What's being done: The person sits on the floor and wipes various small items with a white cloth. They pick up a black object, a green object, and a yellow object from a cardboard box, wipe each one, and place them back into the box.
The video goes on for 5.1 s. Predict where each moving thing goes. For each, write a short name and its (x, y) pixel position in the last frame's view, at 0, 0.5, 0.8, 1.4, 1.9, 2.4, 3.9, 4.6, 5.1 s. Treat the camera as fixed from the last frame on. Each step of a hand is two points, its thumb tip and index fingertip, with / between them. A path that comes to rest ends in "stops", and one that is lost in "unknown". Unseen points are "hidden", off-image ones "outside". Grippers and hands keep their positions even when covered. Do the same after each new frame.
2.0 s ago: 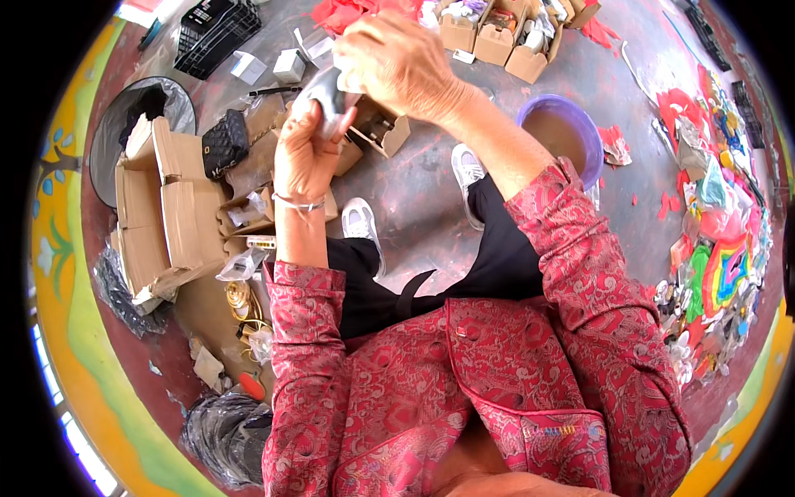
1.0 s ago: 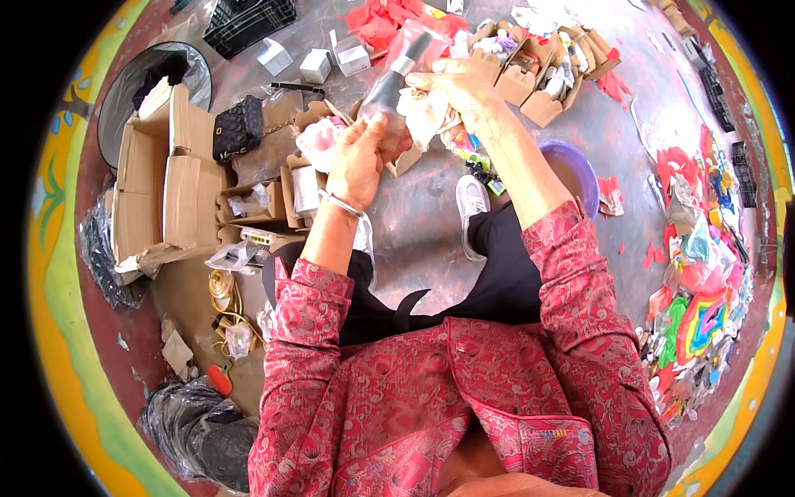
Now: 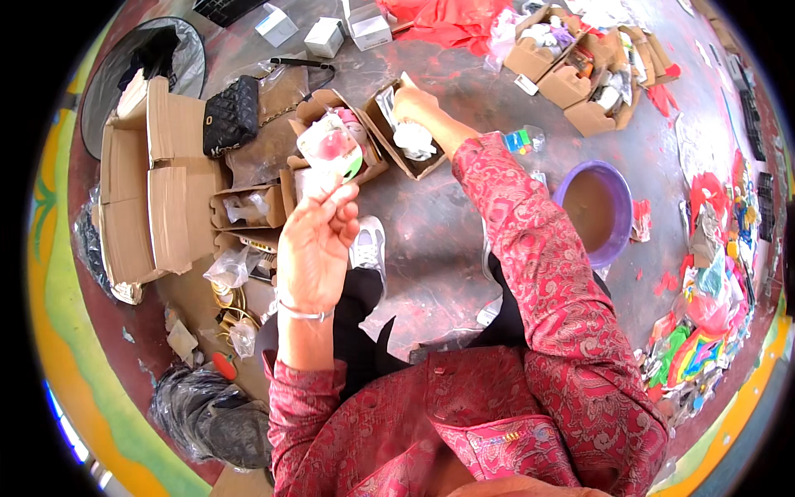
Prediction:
white cloth: (414, 140) (413, 148) (417, 171) (445, 205) (455, 211) (447, 203) (493, 227) (429, 179) (435, 196)
black item in clear plastic bag: (389, 104) (403, 127) (410, 139) (423, 161) (438, 170) hidden (462, 202) (446, 152) (437, 162)
small open cardboard box: (405, 127) (405, 127) (409, 123) (423, 156) (444, 168) (450, 177) (468, 169) (463, 178) (453, 184)
left hand: (326, 200)/(336, 178) (364, 208)/(374, 193) (392, 220)/(402, 210) (416, 233)/(426, 226) (425, 213)/(413, 222) (438, 207)/(434, 200) (448, 218)/(440, 198) (452, 210)/(448, 194) (447, 214)/(441, 200)
right hand: (402, 120)/(402, 114) (405, 132)/(402, 127) (408, 156)/(410, 151) (445, 197)/(444, 195) (445, 194)/(447, 192) (438, 187)/(443, 181) (478, 211)/(465, 197) (437, 163)/(434, 159) (424, 174)/(429, 173)

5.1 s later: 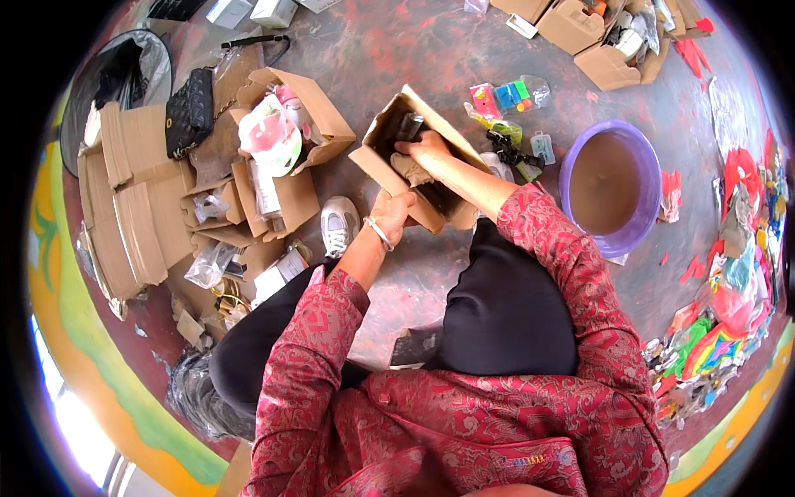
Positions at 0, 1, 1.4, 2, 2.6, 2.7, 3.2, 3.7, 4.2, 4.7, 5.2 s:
white cloth: (411, 169) (439, 161) (430, 172) (464, 157) (515, 201) (517, 198) (501, 183) (527, 164) (508, 180) (398, 259) (463, 177)
small open cardboard box: (417, 159) (438, 141) (438, 146) (395, 122) (411, 145) stops
black whistle with lanyard: (528, 159) (528, 159) (528, 159) (528, 159) (528, 159) (528, 159) (521, 146) (552, 134) (545, 144) (374, 213) (285, 244)
left hand: (416, 195)/(411, 176) (420, 185)/(417, 156) (416, 194)/(422, 180) (378, 158)/(379, 145) (372, 186)/(335, 156) (372, 210)/(339, 159) (380, 260)/(385, 234) (387, 270)/(396, 249) (389, 266)/(393, 236) (361, 228)/(374, 197) (272, 191)/(277, 232)
right hand: (394, 145)/(404, 142) (423, 146)/(427, 141) (410, 149)/(420, 144) (460, 114)/(467, 119) (519, 170)/(525, 170) (526, 168)/(529, 168) (507, 152)/(514, 154) (535, 143)/(533, 135) (513, 151)/(505, 136) (377, 229)/(375, 215) (452, 120)/(428, 136)

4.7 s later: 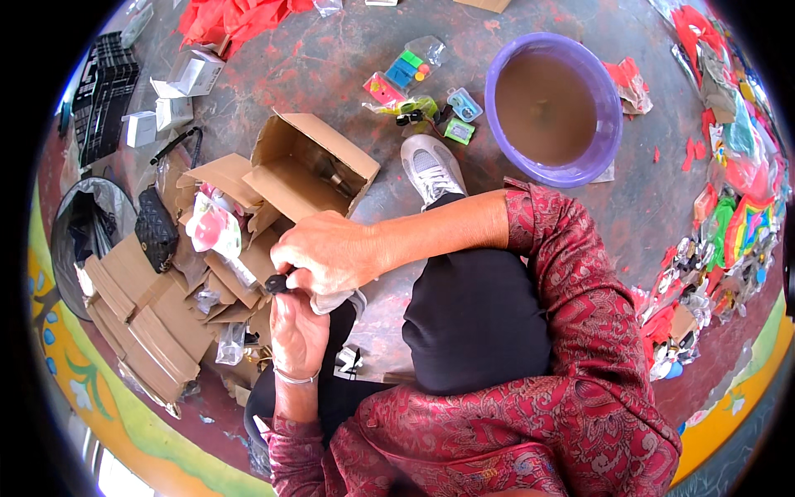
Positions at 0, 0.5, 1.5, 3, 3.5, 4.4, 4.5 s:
white cloth: (333, 299) (351, 200) (167, 464) (175, 332) (239, 395) (218, 394) (238, 391)
black whistle with lanyard: (277, 283) (216, 336) (176, 375) (217, 361) (188, 373) (235, 337) (211, 323)
left hand: (278, 297)/(293, 255) (192, 315)/(214, 335) (152, 383)/(150, 355) (237, 380)/(225, 353) (176, 387)/(195, 358) (190, 324)/(190, 316) (192, 316)/(191, 312)
right hand: (300, 285)/(298, 272) (306, 160)/(307, 179) unknown

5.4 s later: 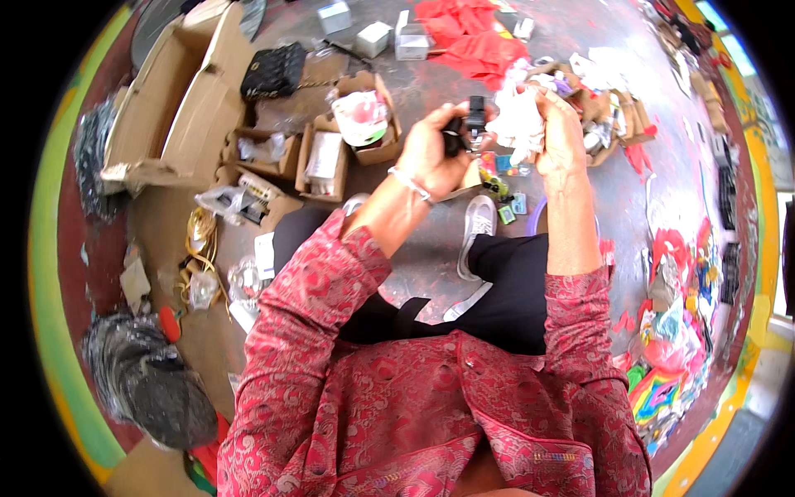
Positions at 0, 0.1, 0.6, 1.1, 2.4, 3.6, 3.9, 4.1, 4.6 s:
white cloth: (518, 122) (543, 109) (520, 122) (539, 148) (494, 173) (502, 215) (495, 208) (490, 203) (578, 171)
black whistle with lanyard: (465, 127) (461, 124) (487, 152) (436, 101) (480, 141) (456, 181) stops
black whistle with lanyard: hidden hidden hidden hidden hidden (490, 187) (488, 184) (492, 181) (580, 132)
left hand: (452, 106)/(470, 111) (442, 104)/(466, 108) (475, 118)/(497, 120) (431, 67)/(451, 72) (406, 76)/(427, 79) (443, 114)/(450, 119) (452, 127)/(453, 132) (453, 131)/(455, 135) (470, 130)/(484, 144)
right hand: (532, 89)/(525, 89) (557, 86)/(549, 84) (532, 91)/(523, 86) (532, 95)/(525, 113) (480, 153)/(487, 151) (510, 195)/(510, 196) (491, 187)/(492, 187) (496, 188)/(496, 189) (576, 144)/(572, 143)

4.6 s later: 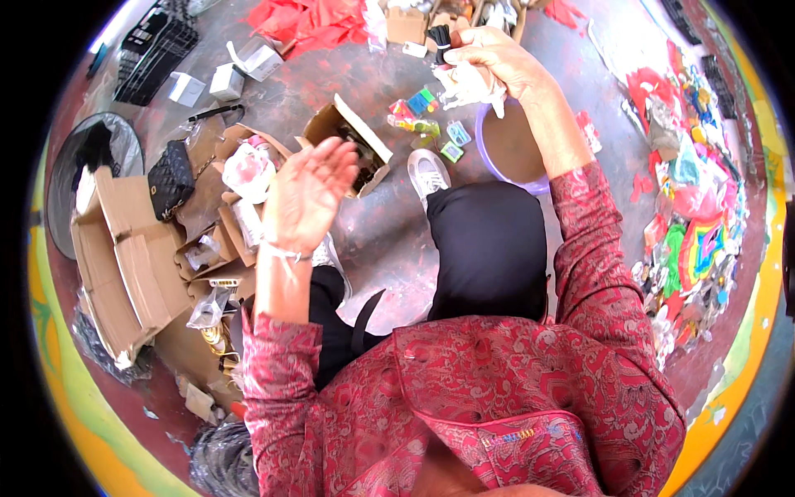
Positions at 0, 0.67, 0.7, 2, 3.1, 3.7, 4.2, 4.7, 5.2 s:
white cloth: (472, 87) (304, 183) (303, 182) (302, 182) (313, 205) (296, 200) (290, 215) (272, 222) (316, 184)
black whistle with lanyard: (441, 42) (236, 156) (236, 155) (232, 149) (239, 188) (237, 184) (243, 187) (224, 201) (242, 169)
left hand: (308, 147)/(339, 142) (207, 163)/(235, 129) (208, 160)/(239, 124) (195, 165)/(237, 116) (202, 163)/(233, 154) (198, 182)/(222, 157) (218, 160)/(233, 145) (184, 182)/(208, 129) (212, 160)/(237, 127)
right hand: (448, 58)/(445, 59) (258, 149)/(269, 131) (258, 143)/(268, 127) (257, 154)/(263, 126) (265, 182)/(260, 160) (266, 177)/(257, 147) (265, 181)/(244, 158) (258, 192)/(224, 171) (264, 137)/(267, 137)

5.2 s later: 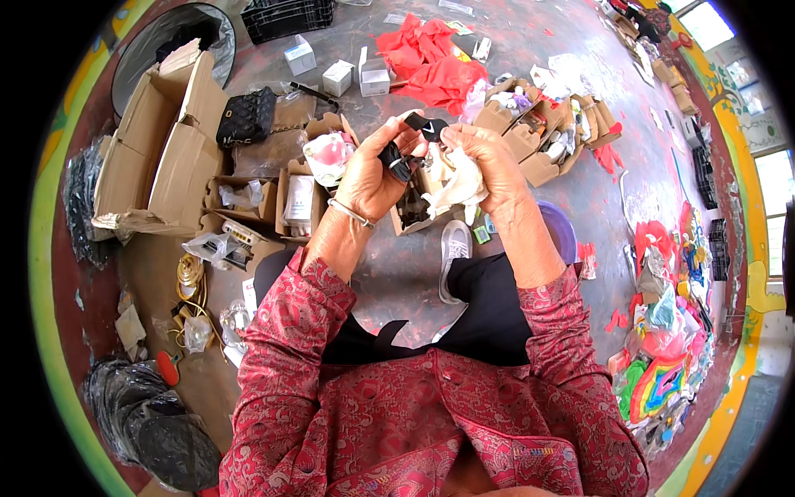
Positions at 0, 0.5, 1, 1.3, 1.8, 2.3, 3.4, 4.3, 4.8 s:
white cloth: (455, 181) (462, 175) (462, 187) (482, 216) (590, 351) (618, 360) (531, 244) (417, 155) (451, 140)
black whistle with lanyard: (415, 139) (443, 123) (442, 130) (454, 157) (535, 377) (577, 412) (470, 149) (400, 114) (397, 112)
left hand: (392, 117)/(414, 112) (422, 144)/(428, 117) (408, 129)/(428, 127) (405, 132)/(422, 135) (402, 141)/(411, 140) (405, 142)/(415, 142) (404, 139)/(415, 136) (375, 106)/(392, 113) (376, 99)/(390, 115)
right hand: (447, 132)/(440, 134) (468, 131)/(450, 121) (466, 135)/(445, 126) (485, 154)/(457, 131) (592, 339)/(503, 307) (612, 391)/(531, 394) (511, 171)/(482, 118) (414, 127)/(417, 94) (445, 104)/(452, 110)

